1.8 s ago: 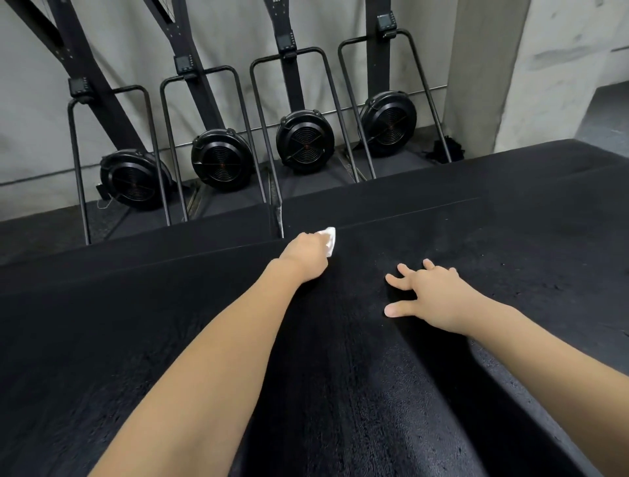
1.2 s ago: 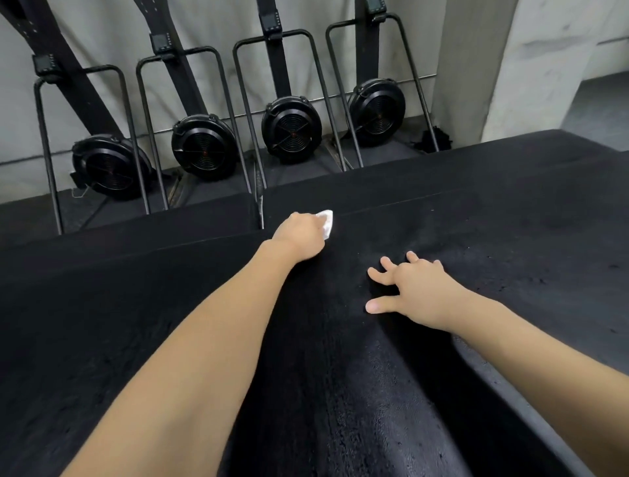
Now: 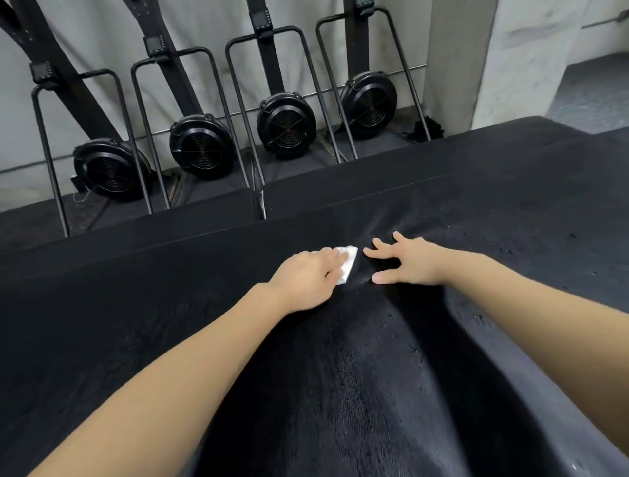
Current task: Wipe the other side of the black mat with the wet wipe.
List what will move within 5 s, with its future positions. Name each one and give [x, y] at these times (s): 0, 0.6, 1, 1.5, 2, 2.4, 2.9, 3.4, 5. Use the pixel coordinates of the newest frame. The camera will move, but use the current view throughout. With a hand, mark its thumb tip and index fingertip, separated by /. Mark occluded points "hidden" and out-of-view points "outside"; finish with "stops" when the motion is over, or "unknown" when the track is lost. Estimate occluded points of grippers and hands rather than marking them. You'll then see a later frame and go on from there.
white wet wipe: [345, 264] [386, 393] [366, 319] outside outside outside outside outside [384, 296]
left hand: [335, 269]/[347, 262] [364, 407]/[381, 389] [346, 335]/[361, 324] outside outside outside outside outside [348, 309]/[355, 320]
right hand: [372, 274]/[364, 246] [398, 355]/[383, 305] [396, 349]/[382, 303] [435, 429]/[414, 369] [452, 450]/[431, 391] [456, 453]/[434, 394] outside/[463, 442] outside/[474, 456] [435, 347]/[422, 316]

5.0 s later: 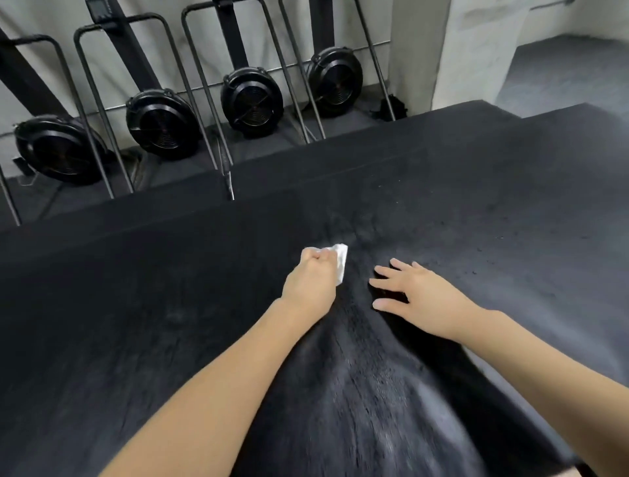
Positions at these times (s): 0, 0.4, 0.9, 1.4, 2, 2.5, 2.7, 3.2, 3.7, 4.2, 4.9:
white wet wipe: [337, 262] [350, 295] [381, 405] [334, 269] [306, 183] [329, 218] [316, 182] [356, 260] [342, 221] [387, 320] [428, 385]
left hand: [307, 274]/[314, 283] [332, 308]/[340, 282] [362, 435]/[364, 376] [320, 286]/[327, 258] [297, 198]/[308, 190] [321, 225]/[331, 212] [316, 187]/[312, 180] [348, 271]/[353, 270] [337, 224]/[340, 224] [361, 335]/[384, 330] [384, 416]/[440, 397]
right hand: [376, 299]/[368, 277] [375, 297]/[367, 277] [394, 349]/[382, 320] [356, 259]/[352, 234] [349, 251]/[345, 227] [348, 252]/[345, 227] [349, 252]/[345, 227] [373, 273]/[349, 224] [370, 270]/[357, 219] [413, 334]/[390, 276] [413, 332]/[397, 282]

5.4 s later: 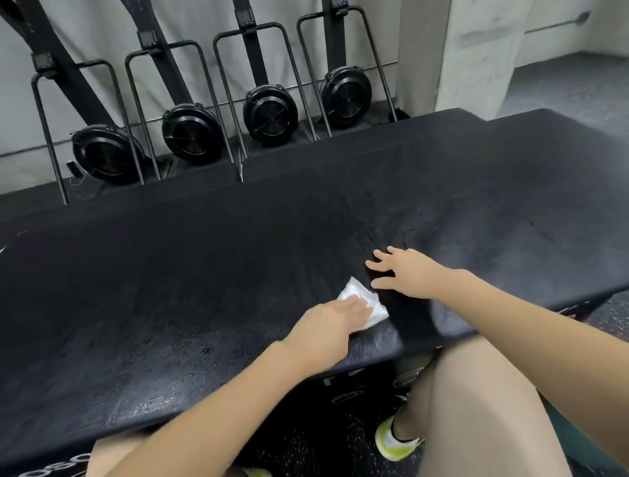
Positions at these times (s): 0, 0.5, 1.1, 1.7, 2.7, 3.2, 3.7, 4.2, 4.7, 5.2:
white wet wipe: [364, 303] [353, 289] [328, 376] [408, 344] [360, 258] [341, 197] [346, 194] [315, 163] [344, 185] [322, 164]
left hand: [341, 324]/[372, 310] [333, 313]/[362, 289] [318, 383]/[326, 385] [395, 371]/[405, 381] [354, 283]/[364, 269] [337, 208]/[340, 197] [336, 208]/[341, 205] [314, 167]/[314, 168] [339, 194]/[343, 190] [317, 173]/[320, 166]
right hand: [371, 281]/[367, 259] [386, 293]/[375, 273] [389, 293]/[379, 273] [388, 292]/[376, 273] [380, 246]/[377, 237] [366, 232]/[363, 225] [366, 233]/[361, 225] [363, 219]/[369, 244] [363, 209]/[361, 197] [366, 205]/[367, 198]

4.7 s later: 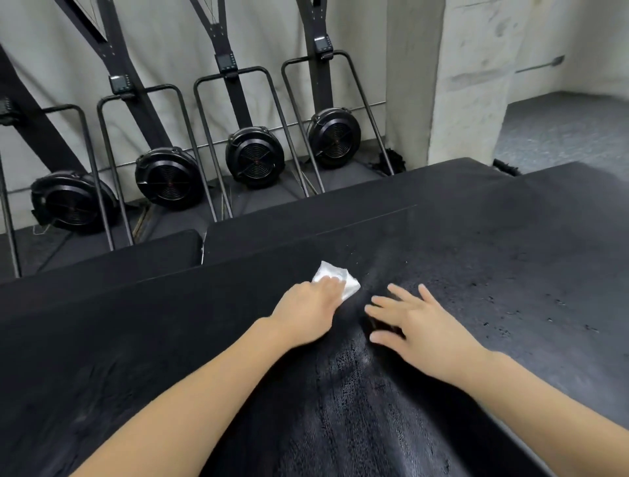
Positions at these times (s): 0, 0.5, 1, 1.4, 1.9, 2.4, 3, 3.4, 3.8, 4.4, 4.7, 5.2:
white wet wipe: [336, 281] [305, 243] [342, 281] [328, 234] [313, 253] [346, 312] [354, 300] [414, 456] outside outside outside outside
left hand: [330, 296]/[336, 288] [299, 255]/[304, 243] [337, 294]/[339, 295] [325, 242]/[324, 248] [319, 257]/[318, 268] [346, 324]/[343, 332] [355, 309]/[347, 315] outside outside outside outside outside
right hand: [369, 337]/[363, 306] [371, 317]/[371, 298] [369, 315]/[369, 298] [371, 317]/[369, 298] [370, 316]/[368, 297] [372, 316]/[368, 297] [387, 312]/[374, 295] [408, 367]/[390, 344] outside/[422, 442] outside outside outside

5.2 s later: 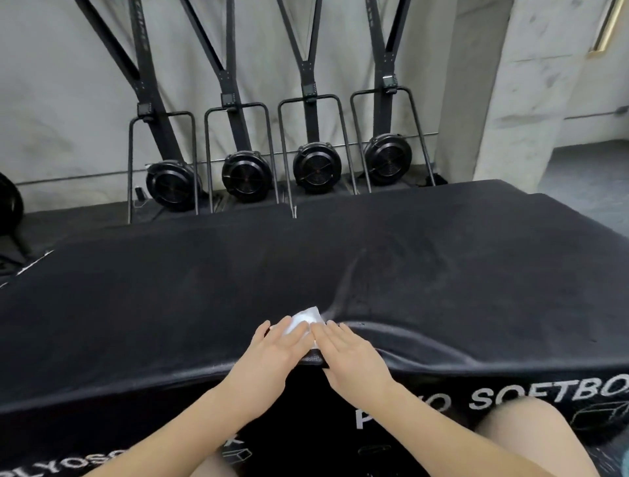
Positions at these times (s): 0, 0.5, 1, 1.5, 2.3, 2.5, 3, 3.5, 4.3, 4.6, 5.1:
white wet wipe: [306, 326] [313, 355] [356, 356] [331, 363] [309, 378] [287, 377] [341, 349] [341, 314] [337, 272] [333, 253] [328, 250]
left hand: [265, 380]/[311, 340] [290, 346]/[297, 331] [300, 340]/[311, 296] [301, 342]/[310, 297] [303, 340]/[309, 297] [302, 341]/[309, 296] [302, 343]/[312, 296] [307, 328]/[310, 289] [312, 296]/[314, 255] stops
right hand: [332, 379]/[317, 333] [324, 355]/[327, 348] [360, 378]/[352, 373] [329, 374]/[324, 368] [315, 398]/[303, 387] [288, 399]/[280, 387] [344, 367]/[331, 362] [341, 326]/[338, 326] [343, 292]/[340, 288] [327, 256]/[330, 259] [328, 257]/[332, 261]

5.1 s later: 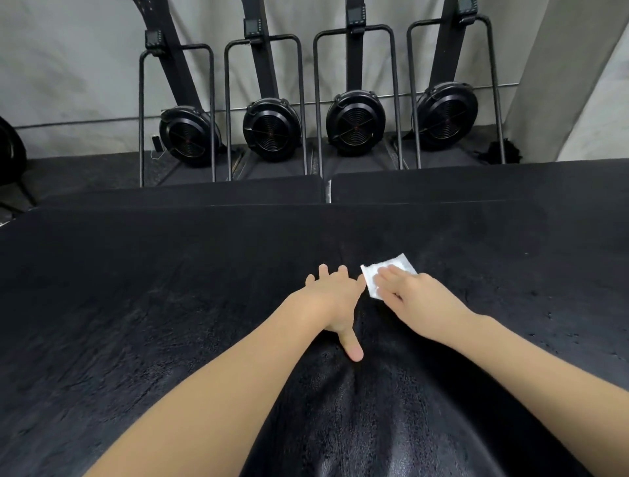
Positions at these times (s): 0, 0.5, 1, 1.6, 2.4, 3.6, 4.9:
white wet wipe: [387, 275] [374, 260] [389, 229] [391, 219] [383, 208] [369, 244] [380, 280]
left hand: [354, 360]/[361, 270] [356, 332]/[344, 281] [357, 329]/[330, 278] [357, 328]/[328, 275] [359, 329]/[332, 281] [355, 328]/[331, 269] [355, 327]/[331, 276]
right hand: [386, 287]/[392, 293] [374, 271]/[377, 275] [394, 233]/[396, 242] [399, 225]/[394, 233] [386, 216]/[385, 225] [368, 251]/[367, 255] [377, 294]/[371, 298]

